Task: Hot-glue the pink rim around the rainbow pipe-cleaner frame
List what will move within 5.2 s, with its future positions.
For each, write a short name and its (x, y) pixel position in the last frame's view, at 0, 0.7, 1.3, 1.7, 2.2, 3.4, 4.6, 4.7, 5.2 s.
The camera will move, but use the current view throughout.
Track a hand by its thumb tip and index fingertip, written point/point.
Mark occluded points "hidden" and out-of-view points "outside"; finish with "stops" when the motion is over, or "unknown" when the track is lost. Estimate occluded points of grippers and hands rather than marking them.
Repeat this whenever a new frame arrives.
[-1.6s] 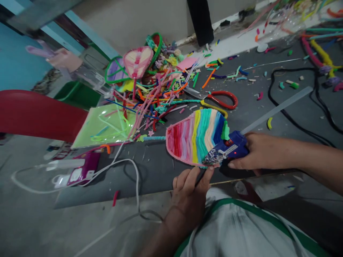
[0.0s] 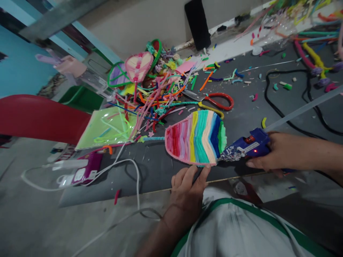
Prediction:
blue hot glue gun: (252, 146) (262, 135) (261, 146) (261, 146) hidden (293, 135) (288, 122) (286, 124) (277, 122)
rainbow pipe-cleaner fan with pink rim: (194, 138) (196, 138) (195, 139) (195, 140) (195, 140) (195, 140) (195, 140) (195, 140) (213, 151)
long white cable: (138, 193) (138, 193) (138, 193) (138, 193) (138, 193) (96, 184) (34, 219) (114, 167) (114, 167)
left hand: (202, 181)/(208, 166) (203, 183)/(210, 167) (203, 184)/(209, 167) (200, 186)/(203, 167) (167, 184)/(164, 167) (150, 150)/(157, 139) (136, 163)/(151, 149) (160, 142)/(169, 131) (202, 122)/(209, 118)
right hand: (248, 164)/(265, 168) (245, 155)/(253, 159) (246, 166)/(252, 172) (245, 167)/(251, 172) unknown

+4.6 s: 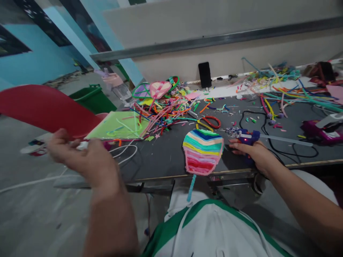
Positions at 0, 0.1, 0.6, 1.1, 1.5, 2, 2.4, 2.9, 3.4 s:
blue hot glue gun: (244, 137) (243, 138) (239, 136) (242, 134) (238, 137) (236, 140) stops
rainbow pipe-cleaner fan with pink rim: (203, 152) (203, 152) (203, 154) (194, 154) stops
long white cable: (67, 176) (129, 152) stops
left hand: (160, 143)/(166, 139) (174, 135)/(179, 131) (198, 133)/(203, 131) (187, 135)/(192, 130) (200, 148)/(209, 144) (199, 146)/(209, 144) (200, 144)/(208, 143) (202, 145)/(209, 144) (203, 147)/(209, 145)
right hand: (233, 144)/(232, 142) (232, 144)/(231, 140) (228, 143)/(226, 139) (230, 140)/(229, 138) (228, 144)/(228, 141) (228, 148)/(226, 147) stops

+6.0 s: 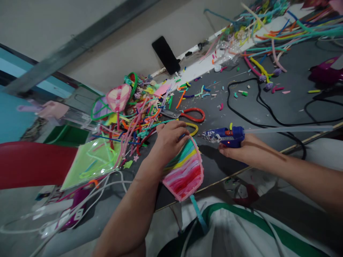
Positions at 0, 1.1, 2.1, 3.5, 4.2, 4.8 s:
blue hot glue gun: hidden (232, 132) (220, 137) (220, 137) (220, 137) (220, 133)

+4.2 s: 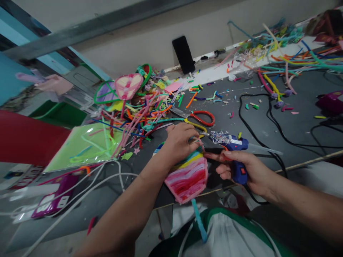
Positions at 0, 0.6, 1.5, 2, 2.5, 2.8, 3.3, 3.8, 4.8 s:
left hand: (201, 142)/(199, 138) (201, 143)/(199, 138) (195, 134)/(198, 137) (191, 135)/(195, 136) (195, 137)/(199, 135) (195, 138)/(199, 140) (198, 139)/(199, 140) (197, 138)/(198, 138) (194, 134)/(195, 133)
right hand: (223, 156)/(220, 157) (223, 152)/(221, 153) (221, 149)/(218, 151) stops

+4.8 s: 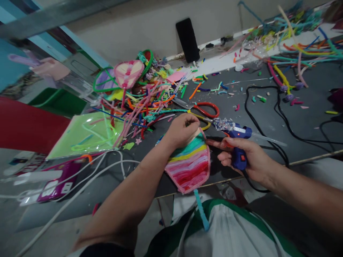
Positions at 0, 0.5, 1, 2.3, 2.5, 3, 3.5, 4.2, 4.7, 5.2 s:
left hand: (197, 125)/(199, 125) (201, 134)/(201, 125) (201, 130)/(200, 125) (198, 129)/(199, 129) (199, 130)/(200, 129) (197, 130)/(200, 130) (194, 131)/(199, 128) (195, 135)/(204, 136) stops

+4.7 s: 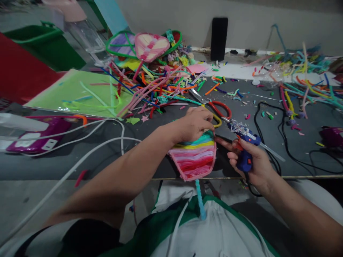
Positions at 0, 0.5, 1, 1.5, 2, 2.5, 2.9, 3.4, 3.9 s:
blue hot glue gun: (246, 137) (248, 137) (260, 138) (317, 146) (254, 153) (239, 156) (234, 150) stops
left hand: (208, 130)/(214, 133) (207, 129)/(214, 133) (209, 130)/(214, 133) (208, 130)/(215, 133) (210, 130)/(215, 133) (207, 127)/(214, 132) (209, 128)/(214, 132) (200, 112)/(212, 112) (210, 127)/(213, 126)
right hand: (237, 143)/(236, 145) (238, 142)/(238, 143) (251, 138)/(247, 141) (288, 138)/(284, 137) (241, 146)/(234, 145) (236, 156)/(226, 153) (232, 153)/(222, 146) (229, 154)/(221, 145) (226, 150)/(220, 145)

